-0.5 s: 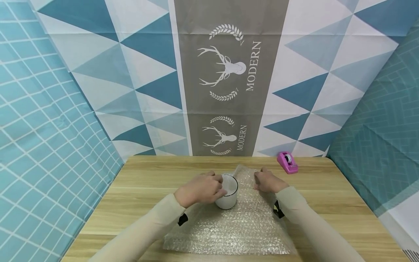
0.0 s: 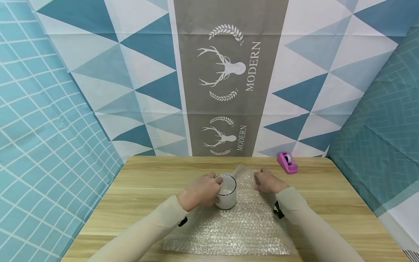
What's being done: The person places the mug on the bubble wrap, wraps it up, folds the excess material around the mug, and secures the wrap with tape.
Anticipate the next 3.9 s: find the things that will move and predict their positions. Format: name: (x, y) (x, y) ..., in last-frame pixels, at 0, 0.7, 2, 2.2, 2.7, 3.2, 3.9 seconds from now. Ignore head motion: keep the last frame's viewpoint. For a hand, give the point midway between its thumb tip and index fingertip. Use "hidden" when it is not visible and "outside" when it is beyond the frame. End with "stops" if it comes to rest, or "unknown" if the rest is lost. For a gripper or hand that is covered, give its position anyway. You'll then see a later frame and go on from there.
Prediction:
right hand: (251, 186) (252, 185) (255, 185) (256, 188) (258, 196) (264, 217) (280, 253)

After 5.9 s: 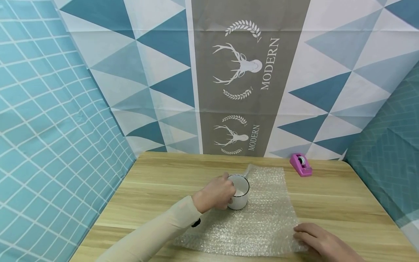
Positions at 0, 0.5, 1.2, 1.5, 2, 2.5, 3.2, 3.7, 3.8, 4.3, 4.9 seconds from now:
clear bubble wrap sheet: (244, 216) (244, 216) (244, 216) (244, 216) (243, 216) (241, 215) (238, 214) stops
right hand: (293, 248) (292, 245) (290, 234) (289, 233) (286, 228) (283, 224) (276, 213) (271, 208) (270, 207) (270, 206) (270, 202)

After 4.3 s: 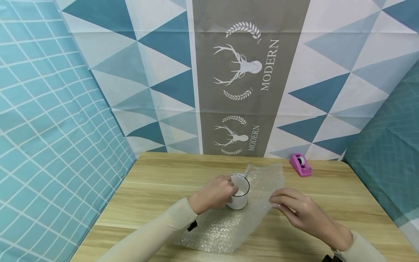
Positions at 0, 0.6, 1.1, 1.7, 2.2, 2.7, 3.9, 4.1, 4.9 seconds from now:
clear bubble wrap sheet: (237, 213) (236, 212) (235, 212) (234, 211) (232, 210) (231, 210) (231, 208) stops
right hand: (270, 205) (270, 201) (267, 196) (261, 189) (253, 183) (249, 178) (245, 176) (244, 185) (241, 198)

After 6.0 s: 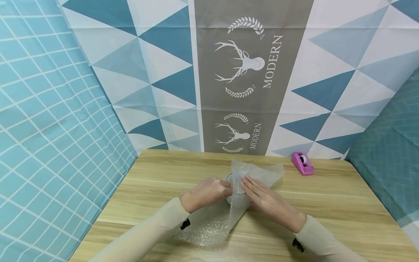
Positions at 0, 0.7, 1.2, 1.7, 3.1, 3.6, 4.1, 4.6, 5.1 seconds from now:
left hand: (223, 196) (225, 196) (226, 196) (225, 196) (226, 197) (223, 200) (211, 207) (197, 220) (184, 232)

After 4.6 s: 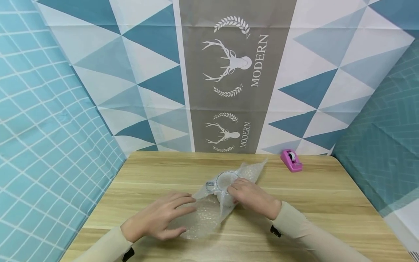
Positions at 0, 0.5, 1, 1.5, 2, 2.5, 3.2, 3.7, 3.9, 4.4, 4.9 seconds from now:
left hand: (187, 221) (174, 235) (171, 227) (172, 223) (176, 219) (183, 216) (189, 213) (194, 209) (196, 208) (201, 204) (206, 202)

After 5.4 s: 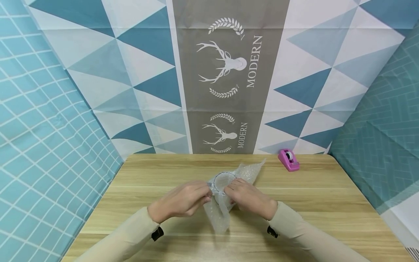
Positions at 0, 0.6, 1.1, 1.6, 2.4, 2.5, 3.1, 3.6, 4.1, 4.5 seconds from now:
clear bubble wrap sheet: (223, 196) (224, 194) (225, 194) (226, 192) stops
left hand: (206, 201) (210, 194) (214, 189) (219, 182) (222, 176) (222, 175) (226, 174) stops

